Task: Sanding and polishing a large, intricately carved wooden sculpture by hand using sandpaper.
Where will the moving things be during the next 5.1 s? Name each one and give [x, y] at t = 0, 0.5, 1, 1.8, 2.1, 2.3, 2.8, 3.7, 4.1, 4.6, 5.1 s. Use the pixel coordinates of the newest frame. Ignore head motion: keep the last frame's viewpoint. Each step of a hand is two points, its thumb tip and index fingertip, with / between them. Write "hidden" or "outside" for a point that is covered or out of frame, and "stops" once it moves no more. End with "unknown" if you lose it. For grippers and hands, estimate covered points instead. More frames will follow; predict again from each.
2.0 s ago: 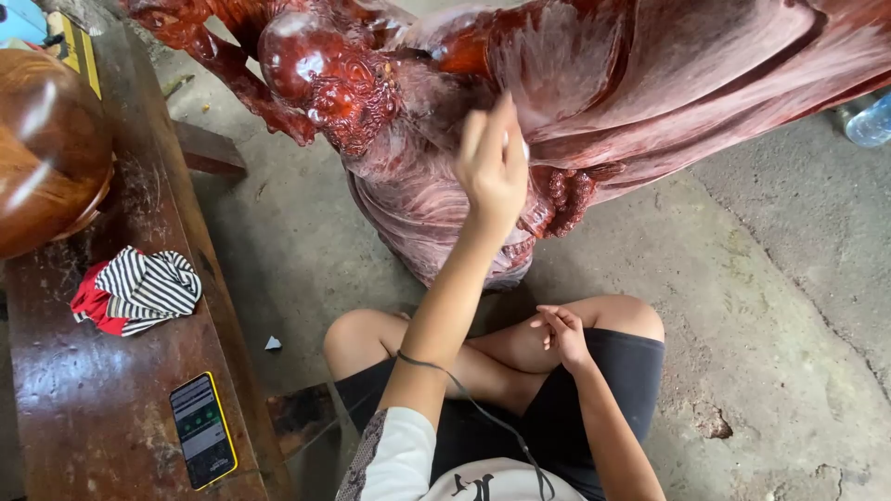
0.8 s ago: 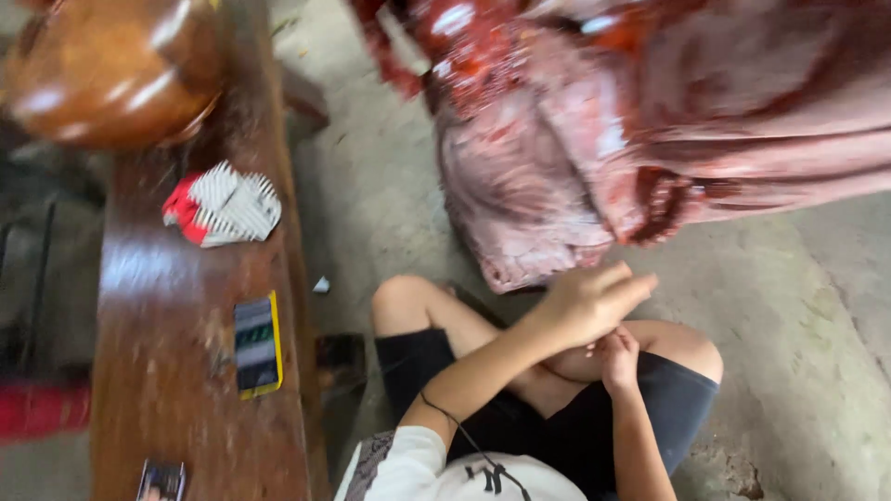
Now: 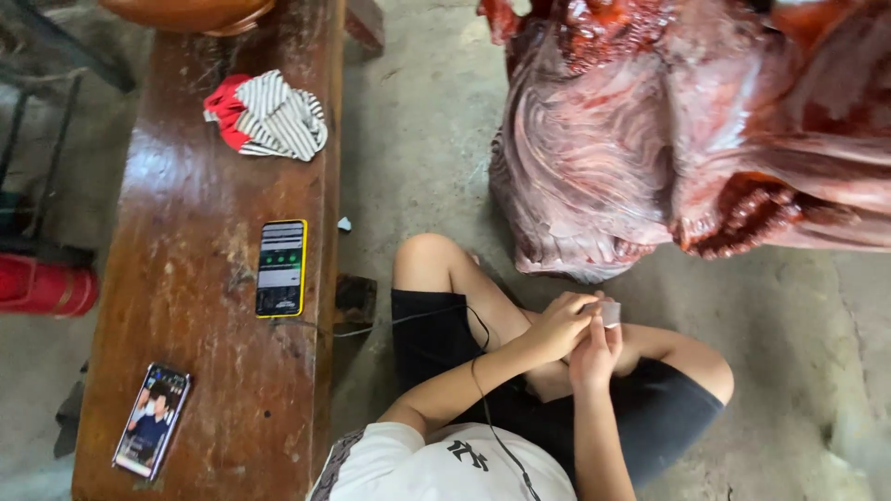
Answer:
small folded piece of sandpaper: [608, 313] [765, 295] [841, 165] [818, 181] [819, 163] [858, 160] [864, 162] outside [788, 286] [836, 141] outside
left hand: [596, 329]/[597, 316] [566, 300]/[572, 287] [559, 293]/[569, 287] [564, 295]/[575, 289] [563, 300]/[578, 288] [560, 300]/[575, 288] [562, 301]/[577, 290] [562, 305]/[576, 294] [652, 296]/[665, 255] [847, 138]/[824, 146] outside
right hand: [599, 314]/[612, 301] [753, 282]/[764, 294] outside [889, 139]/[873, 170] [875, 119]/[844, 159] outside/[878, 167] outside outside [805, 245]/[780, 267] [759, 284]/[772, 268] [787, 301]/[798, 288]

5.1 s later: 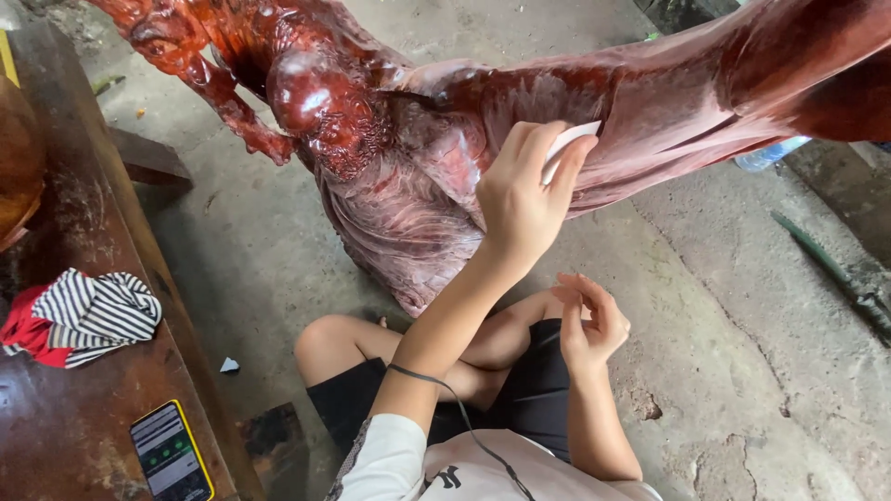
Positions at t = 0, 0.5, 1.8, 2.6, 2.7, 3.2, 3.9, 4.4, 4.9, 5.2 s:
small folded piece of sandpaper: [568, 143] [557, 143] [534, 180] [558, 165] [558, 156] [562, 139] [544, 135] [533, 133] [569, 124] [562, 141]
left hand: [594, 135]/[574, 126] [580, 128]/[560, 155] [555, 154]/[544, 175] [574, 141]/[556, 173] [574, 126]/[557, 169] [563, 119]/[556, 167] [509, 145]/[504, 144] [542, 143]/[546, 132] [578, 155]/[592, 146] [575, 161]/[584, 154]
right hand: [576, 287]/[575, 277] [587, 299]/[593, 283] [612, 296]/[614, 277] [610, 293]/[610, 272] [612, 295]/[612, 274] [621, 295]/[620, 277] [635, 300]/[637, 278] stops

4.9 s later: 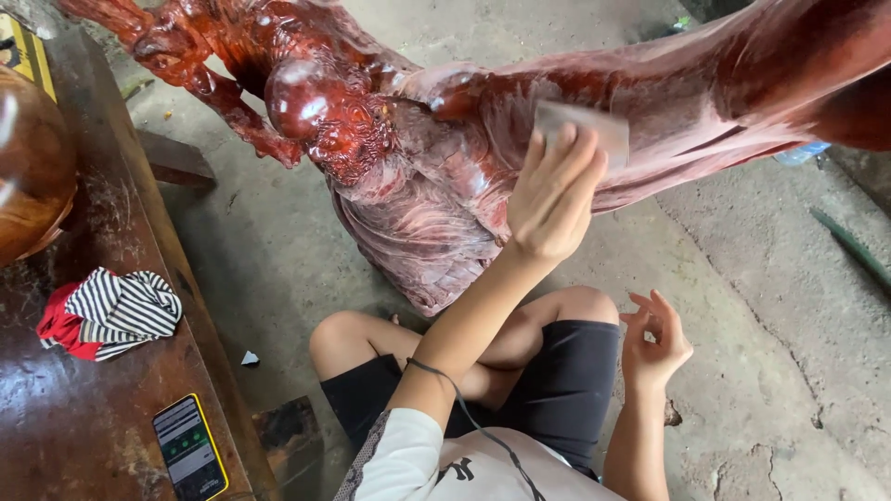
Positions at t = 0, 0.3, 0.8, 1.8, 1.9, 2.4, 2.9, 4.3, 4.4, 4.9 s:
small folded piece of sandpaper: [582, 134] [575, 150] [575, 121] [598, 116] [588, 146] [563, 150] hidden [502, 99] [498, 121] [493, 146]
left hand: [591, 165]/[605, 157] [589, 171]/[597, 165] [579, 141]/[585, 124] [594, 132]/[611, 108] [587, 149]/[604, 130] [561, 160]/[593, 144] [501, 117]/[521, 78] [491, 114]/[507, 76] [486, 130]/[499, 95] [483, 140]/[495, 122]
right hand: [649, 311]/[654, 289] [648, 311]/[651, 288] [648, 312]/[650, 291] [638, 310]/[639, 291] [635, 311]/[636, 290] [630, 311]/[632, 291] [621, 312]/[628, 293] [611, 305]/[617, 285] [605, 303]/[609, 283] [576, 307]/[557, 297]

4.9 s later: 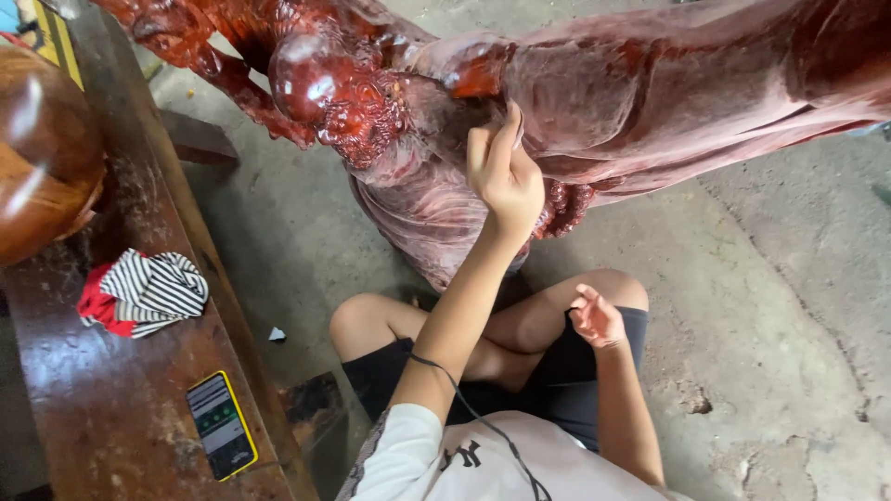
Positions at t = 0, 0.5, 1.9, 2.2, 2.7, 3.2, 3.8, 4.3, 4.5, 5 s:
small folded piece of sandpaper: [518, 128] [522, 135] [570, 162] [567, 161] [563, 160] [559, 159] [552, 181] [547, 176] [535, 176] [544, 184]
left hand: [508, 121]/[522, 102] [513, 128]/[525, 108] [559, 152]/[572, 134] [525, 125]/[533, 103] [546, 136]/[549, 116] [557, 153]/[557, 139] [546, 157]/[550, 153] [538, 150]/[548, 146] [531, 152]/[539, 155] [540, 158]/[546, 159]
right hand: [599, 294]/[579, 283] [594, 292]/[574, 281] [583, 283]/[565, 274] [584, 285]/[566, 277] [583, 285]/[567, 277] [583, 283]/[566, 276] stops

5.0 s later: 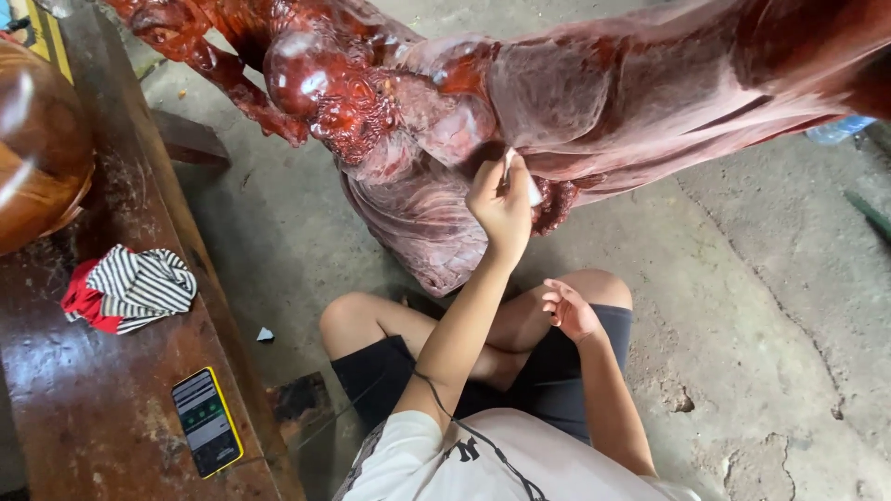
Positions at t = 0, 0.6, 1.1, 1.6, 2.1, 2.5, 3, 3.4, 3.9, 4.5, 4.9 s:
small folded piece of sandpaper: [523, 180] [533, 168] [533, 164] [525, 175] [527, 178] [524, 178] [524, 161] [537, 162] [576, 163] [603, 155] [612, 151]
left hand: [519, 155]/[524, 156] [523, 143]/[531, 144] [530, 145]/[536, 150] [526, 157]/[534, 167] [525, 156]/[531, 164] [522, 154]/[528, 158] [527, 156]/[534, 155] [553, 157]/[545, 146] [588, 148]/[588, 147] [606, 147]/[604, 139] [614, 146]/[619, 126]

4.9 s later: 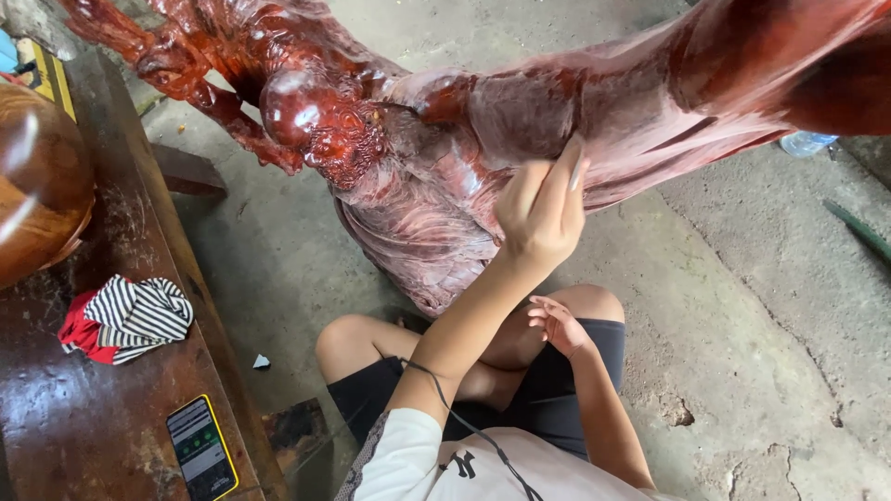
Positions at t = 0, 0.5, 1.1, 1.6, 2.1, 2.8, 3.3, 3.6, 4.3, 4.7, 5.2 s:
small folded piece of sandpaper: [576, 167] [604, 158] [585, 146] [558, 133] [571, 157] [580, 107] [551, 127] [534, 153] [535, 175] [527, 264] [500, 275]
left hand: [578, 162]/[581, 144] [599, 149]/[611, 139] [589, 140]/[593, 124] [573, 137]/[576, 122] [570, 149]/[579, 136] [583, 104]/[579, 83] [570, 112]/[568, 107] [565, 134]/[546, 167] [558, 153]/[533, 189] [524, 255]/[523, 260] [495, 299]/[506, 282]
right hand: [546, 301]/[531, 294] [545, 302]/[532, 296] [543, 304]/[531, 300] [540, 307]/[529, 302] [539, 305]/[528, 303] [537, 305]/[523, 296] [539, 303]/[525, 296] [538, 303]/[524, 296] [538, 307]/[523, 301] [538, 306]/[541, 277] [503, 283]/[517, 256]

